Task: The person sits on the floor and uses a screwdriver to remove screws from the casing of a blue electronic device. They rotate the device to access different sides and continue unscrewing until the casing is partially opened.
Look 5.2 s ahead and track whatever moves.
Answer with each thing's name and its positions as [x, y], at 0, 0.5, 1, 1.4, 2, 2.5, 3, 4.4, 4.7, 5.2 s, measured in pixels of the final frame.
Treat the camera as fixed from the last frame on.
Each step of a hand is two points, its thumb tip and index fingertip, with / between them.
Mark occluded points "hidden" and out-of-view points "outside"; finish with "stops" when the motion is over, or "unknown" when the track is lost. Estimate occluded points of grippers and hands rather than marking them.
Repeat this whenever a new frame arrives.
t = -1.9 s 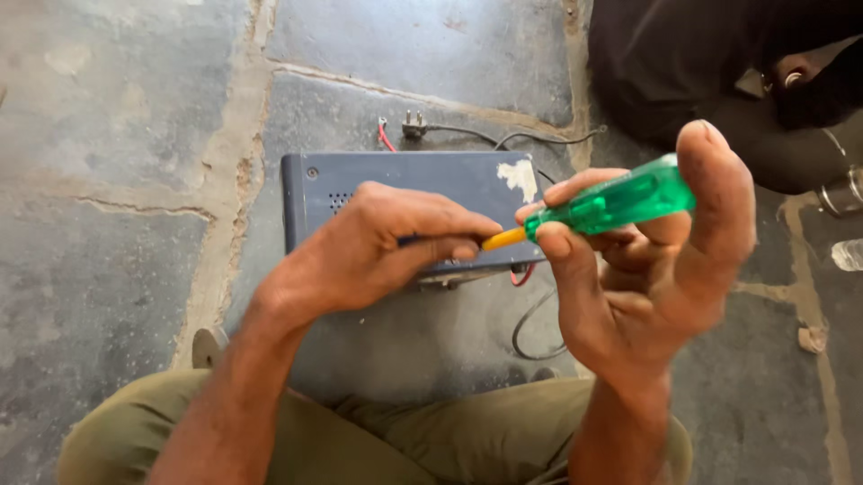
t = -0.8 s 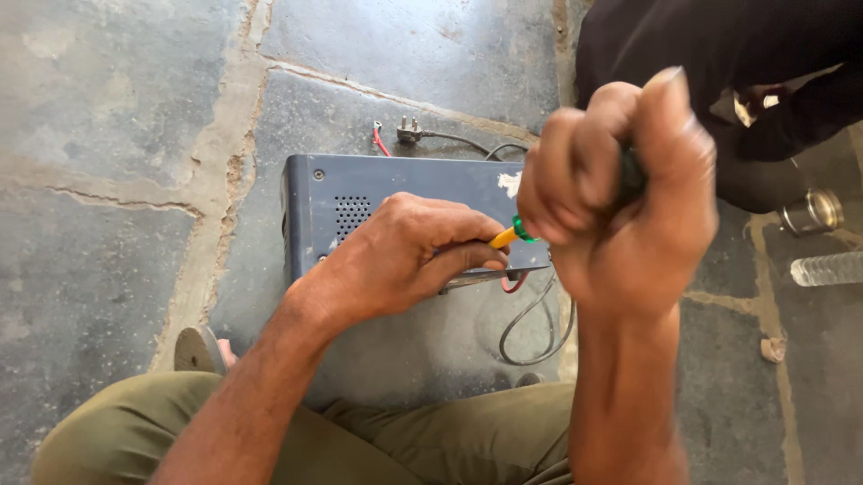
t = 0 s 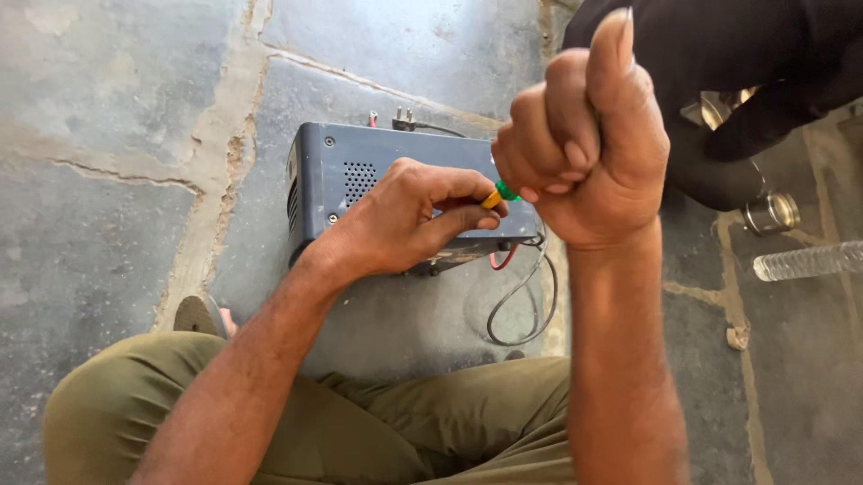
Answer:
green-handled screwdriver: [510, 189] [530, 180] [540, 182] [516, 179] [513, 158] [500, 156] [522, 178] [540, 180] [544, 171] [636, 265]
left hand: [491, 215]/[499, 200] [498, 210]/[507, 192] [500, 215]/[505, 186] [486, 209]/[487, 191] [491, 198]/[496, 179] [499, 213]/[469, 199] [495, 211]/[500, 192] [450, 240]/[454, 227] [459, 238]/[447, 225] [472, 206]/[453, 200]
right hand: [647, 21]/[584, 148] [610, 26]/[535, 117] [556, 178]/[564, 150] outside/[565, 49] outside/[517, 77] [460, 63]/[479, 145] [503, 183]/[518, 144] [528, 176]/[551, 114] [545, 145]/[559, 95] [705, 267]/[699, 247]

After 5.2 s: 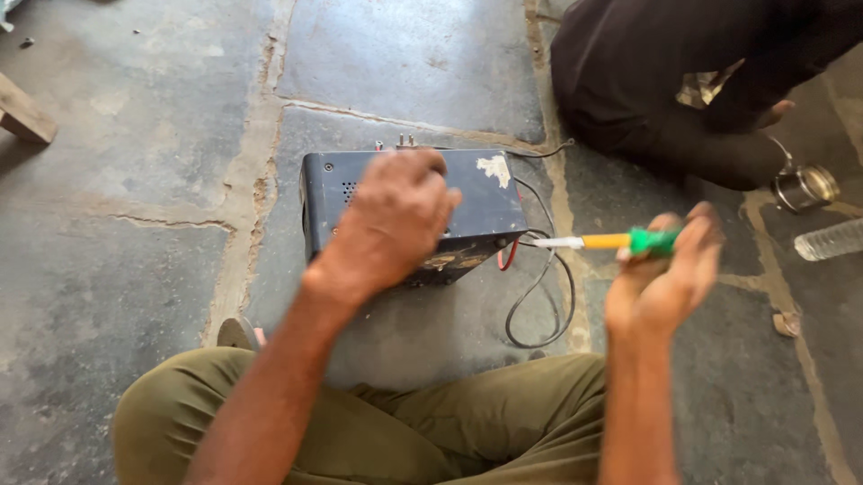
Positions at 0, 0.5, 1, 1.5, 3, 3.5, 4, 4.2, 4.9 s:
green-handled screwdriver: [634, 241] [584, 282] [567, 283] [554, 281] [301, 128] [296, 123] [290, 133] [285, 132] [317, 142]
left hand: [454, 201]/[438, 198] [248, 258]/[245, 244] [252, 265]/[247, 250] [270, 170]/[268, 189] [295, 186]/[311, 176] [303, 186]/[315, 178] [303, 189]/[314, 182] stops
right hand: [699, 233]/[694, 215] [618, 274]/[607, 269] [602, 275]/[592, 271] [592, 275]/[584, 270] [289, 73]/[313, 28] [255, 77]/[301, 22] outside/[319, 85] outside/[309, 87] [364, 11]/[322, 43]

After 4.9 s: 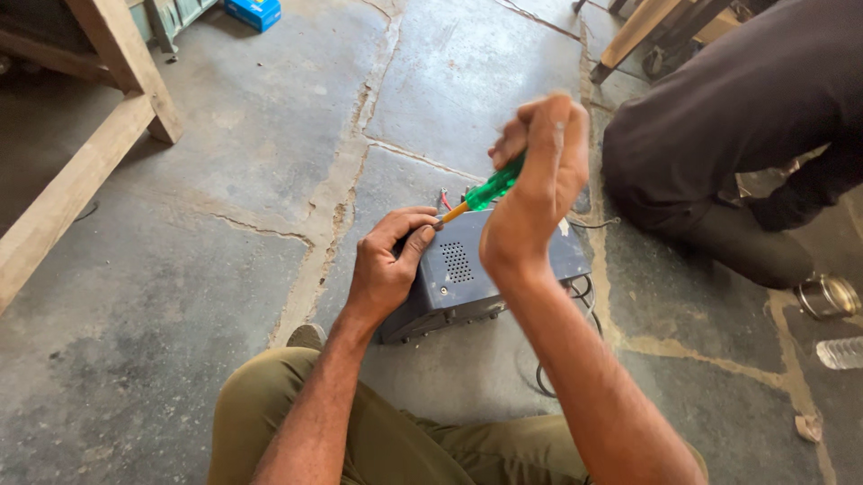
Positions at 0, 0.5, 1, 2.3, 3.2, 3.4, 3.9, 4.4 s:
green-handled screwdriver: [483, 195] [481, 194] [472, 180] [461, 162] [474, 179] [463, 171] [587, 166] [647, 292]
left hand: [429, 231]/[433, 221] [429, 229]/[433, 221] [425, 238]/[428, 220] [433, 232]/[421, 214] [428, 235]/[427, 221] [431, 237]/[428, 222] [399, 202]/[395, 194] [328, 272]/[330, 262]
right hand: [560, 109]/[506, 122] [472, 165]/[511, 159] [455, 178]/[465, 166] [445, 155]/[452, 140] [479, 171]/[496, 140] [459, 181]/[460, 146] [624, 163]/[656, 140] [718, 320]/[722, 300]

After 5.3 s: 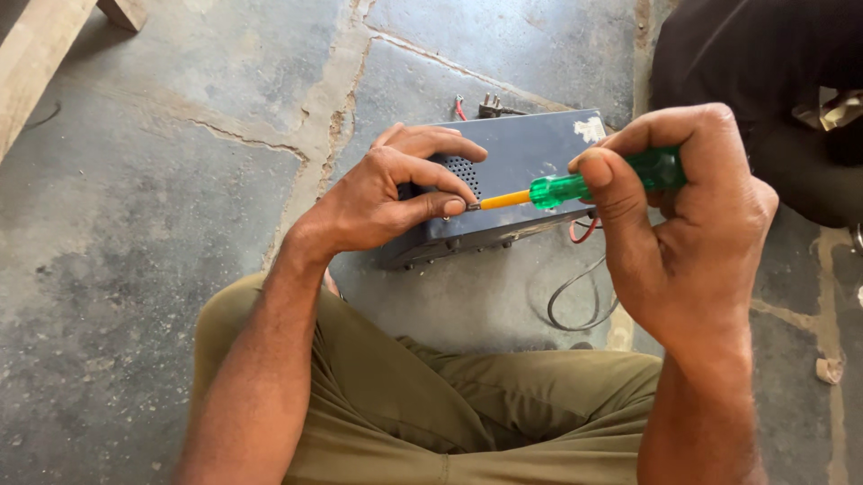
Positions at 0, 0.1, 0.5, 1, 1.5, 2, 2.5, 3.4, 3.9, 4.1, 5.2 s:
green-handled screwdriver: [564, 189] [548, 181] [523, 158] [436, 134] hidden hidden hidden hidden [377, 146] [416, 154] [477, 180]
left hand: [461, 216]/[471, 206] [461, 215]/[471, 205] [460, 229]/[472, 209] [459, 227]/[465, 204] [466, 225]/[469, 202] [464, 222]/[468, 207] [466, 215]/[470, 206] [472, 241]/[474, 192] [440, 230]/[457, 209] [436, 222]/[460, 206] [439, 217]/[456, 209]
right hand: [580, 147]/[627, 141] [583, 144]/[626, 137] [513, 117]/[592, 82] [691, 31]/[594, 146] outside/[575, 113] outside/[536, 88] outside/[535, 77] [479, 167]/[493, 119] [527, 192]/[520, 167] [553, 172]/[560, 133] [599, 212]/[604, 156]

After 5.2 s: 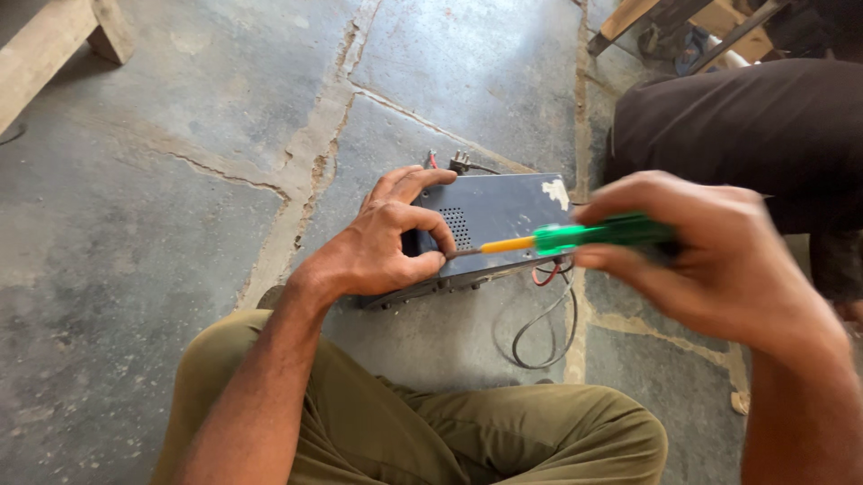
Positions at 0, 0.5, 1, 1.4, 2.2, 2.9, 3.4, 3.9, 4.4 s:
blue inverter box: [475, 234] [475, 234] [475, 234] [475, 234] [475, 234] [469, 237] [484, 280] [481, 312] [481, 330]
green-handled screwdriver: [557, 240] [651, 270] [637, 292] [646, 286] [503, 320] [514, 340] stops
left hand: [432, 262]/[447, 255] [390, 190]/[387, 186] [292, 230]/[275, 218] [324, 204]/[297, 201] [339, 208]/[365, 254] [349, 226]/[387, 255] [356, 229]/[356, 259] [381, 229]/[412, 255] [380, 256]/[399, 274]
right hand: [582, 263]/[585, 219] [665, 297]/[645, 289] [629, 311]/[613, 310] [625, 306]/[606, 293] [481, 319]/[498, 304] [589, 247]/[538, 264] [551, 275]/[509, 274] [531, 291]/[509, 287] [534, 294]/[506, 293]

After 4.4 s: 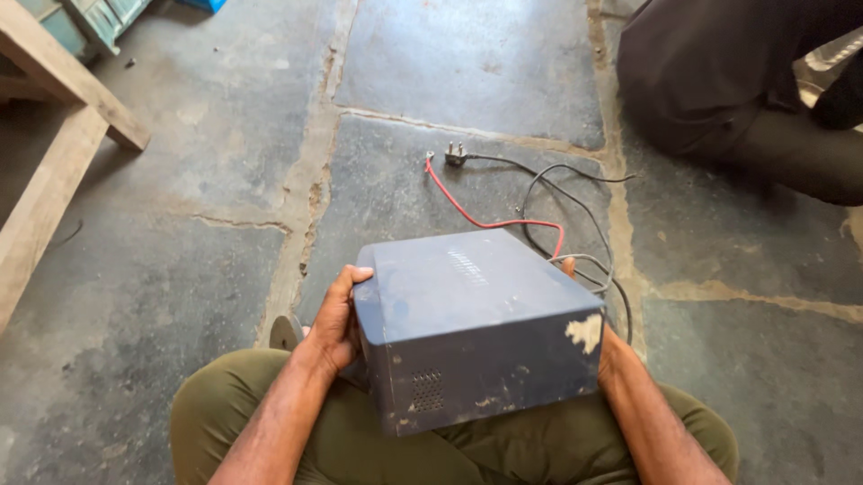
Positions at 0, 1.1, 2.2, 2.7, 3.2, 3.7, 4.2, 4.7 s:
blue inverter box: [476, 327] [441, 256] [472, 247] [474, 248] [454, 231] stops
green-handled screwdriver: [500, 335] [500, 335] [500, 335] [500, 335] [500, 335] [509, 332] [580, 256] [412, 104]
left hand: [365, 269]/[397, 281] [350, 225]/[330, 150] [398, 302]/[379, 194] [401, 326]/[395, 223] [387, 305]/[337, 180] [372, 205]/[325, 135] [403, 173]/[406, 143] [391, 170]/[394, 150]
right hand: [559, 274]/[530, 279] [583, 241]/[520, 240] [600, 240]/[553, 224] [573, 253]/[557, 241] [555, 246]/[537, 249] [507, 339]/[527, 323] [841, 192]/[763, 182] [650, 8]/[578, 51]

